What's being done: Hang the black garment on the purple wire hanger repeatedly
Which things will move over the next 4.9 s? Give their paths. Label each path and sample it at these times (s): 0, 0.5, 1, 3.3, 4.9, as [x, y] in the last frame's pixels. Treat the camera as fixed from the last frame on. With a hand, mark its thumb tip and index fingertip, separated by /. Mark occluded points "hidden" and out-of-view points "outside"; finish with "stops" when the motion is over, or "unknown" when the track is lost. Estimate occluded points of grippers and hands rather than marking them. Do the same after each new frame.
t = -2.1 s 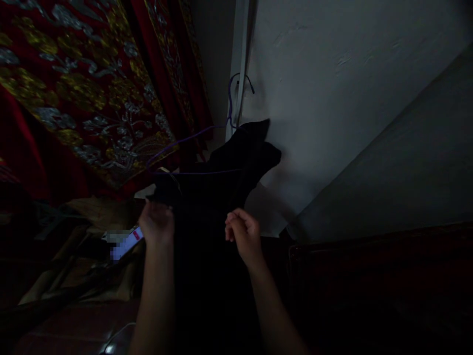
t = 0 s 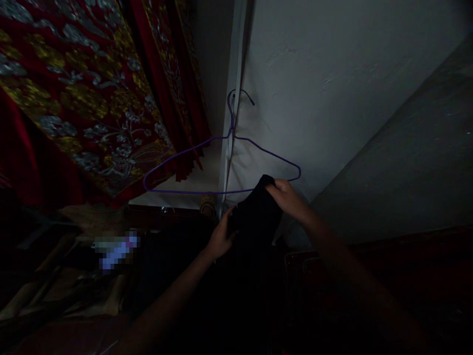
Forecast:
black garment: [240, 256] [247, 258] [222, 265] [221, 242] [217, 236]
purple wire hanger: [231, 156] [231, 156] [231, 156] [232, 153] [267, 161]
left hand: [240, 234]/[235, 207] [241, 247]/[251, 234] [195, 232]/[190, 237] [186, 154]/[184, 140] unknown
right hand: [259, 181]/[267, 193] [261, 187]/[270, 196] [273, 181]/[284, 192] [324, 161]/[285, 165] [276, 197]/[292, 162]

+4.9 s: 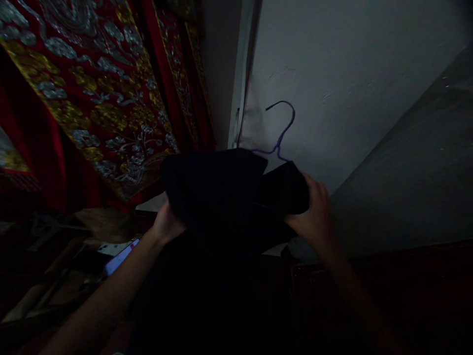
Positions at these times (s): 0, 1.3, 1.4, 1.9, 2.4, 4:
black garment: [222, 242] [204, 244] [206, 244] [227, 237] [226, 251] [221, 265]
purple wire hanger: [270, 170] [240, 159] stops
right hand: [280, 205]/[295, 171] [224, 233]/[223, 239] [226, 238]/[226, 245] [226, 248]/[229, 263] [240, 164]/[241, 176] [244, 233]/[242, 246]

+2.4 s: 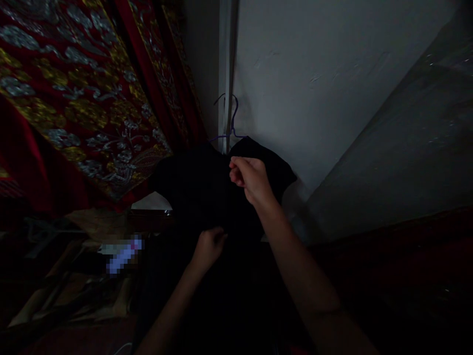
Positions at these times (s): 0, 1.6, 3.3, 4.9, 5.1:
black garment: [222, 242] [218, 254] [216, 254] [223, 238] [225, 234]
right hand: [230, 156]/[231, 168] [238, 223]/[237, 235] [261, 172]/[274, 185] [304, 152]/[291, 163] [311, 147]/[305, 161]

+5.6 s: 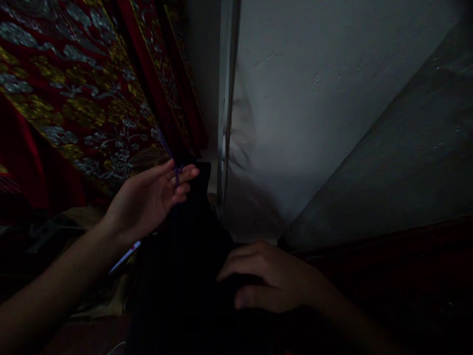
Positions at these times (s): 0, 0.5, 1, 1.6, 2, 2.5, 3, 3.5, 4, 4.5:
black garment: [188, 266] [202, 253] [218, 238] [217, 240] [214, 247] [222, 240] [215, 243] [229, 237] [209, 244] [196, 270]
purple wire hanger: [177, 179] [172, 189] [221, 150] stops
left hand: [179, 162]/[199, 169] [163, 174]/[162, 158] [214, 216]/[222, 198] [224, 245]/[231, 243] [225, 211]/[215, 207] [232, 158]/[218, 155] [218, 165]/[208, 132] [228, 185]/[226, 167] [191, 185]/[188, 170] [175, 227]/[180, 223]
right hand: [235, 287]/[227, 278] [257, 171]/[251, 175] [298, 164]/[287, 165] [234, 248]/[236, 241] [225, 240]/[227, 248] [235, 213]/[235, 204] [221, 159]/[221, 168] [338, 170]/[333, 172] [271, 218]/[266, 207] [211, 226]/[198, 223]

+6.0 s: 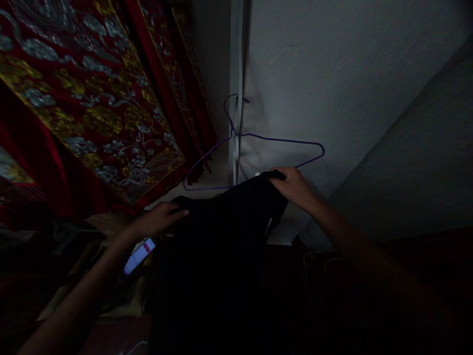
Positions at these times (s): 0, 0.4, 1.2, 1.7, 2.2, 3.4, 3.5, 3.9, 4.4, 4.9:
black garment: [218, 256] [222, 254] [233, 244] [243, 241] [232, 235] [214, 245] [224, 234] [222, 231] [220, 239] [220, 239]
purple wire hanger: [244, 153] [244, 153] [242, 151] [239, 150] [233, 149] [238, 164] [263, 152] [243, 149] [241, 150] [246, 154]
left hand: [190, 213]/[180, 223] [195, 198]/[184, 206] [201, 166]/[205, 162] [197, 151]/[199, 158] [190, 154]/[191, 160] unknown
right hand: [268, 179]/[270, 184] [269, 179]/[271, 186] [289, 166]/[295, 144] unknown

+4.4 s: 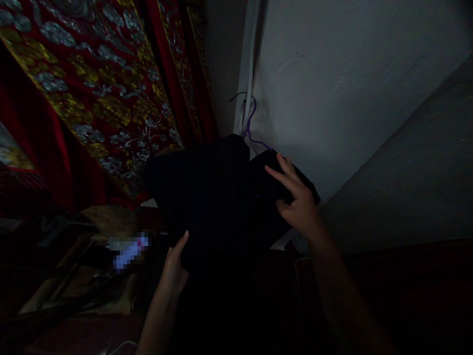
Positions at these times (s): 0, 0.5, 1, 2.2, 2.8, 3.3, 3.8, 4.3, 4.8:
black garment: [218, 237] [217, 237] [217, 239] [236, 249] [230, 253] [218, 254] [226, 290] [237, 260] [227, 258]
left hand: [190, 232]/[192, 229] [196, 240]/[205, 237] [198, 249]/[203, 246] [236, 232]/[239, 231] [196, 145]/[198, 149] [184, 217]/[190, 219] [232, 234]/[238, 230] [222, 256]/[221, 259] [189, 187]/[188, 193]
right hand: [278, 200]/[263, 167] [241, 231]/[239, 237] [238, 231]/[237, 239] [255, 167]/[249, 179] [235, 193]/[235, 204] [237, 235]/[239, 250] [227, 255]/[220, 253] [263, 175]/[255, 168] [279, 186]/[286, 198]

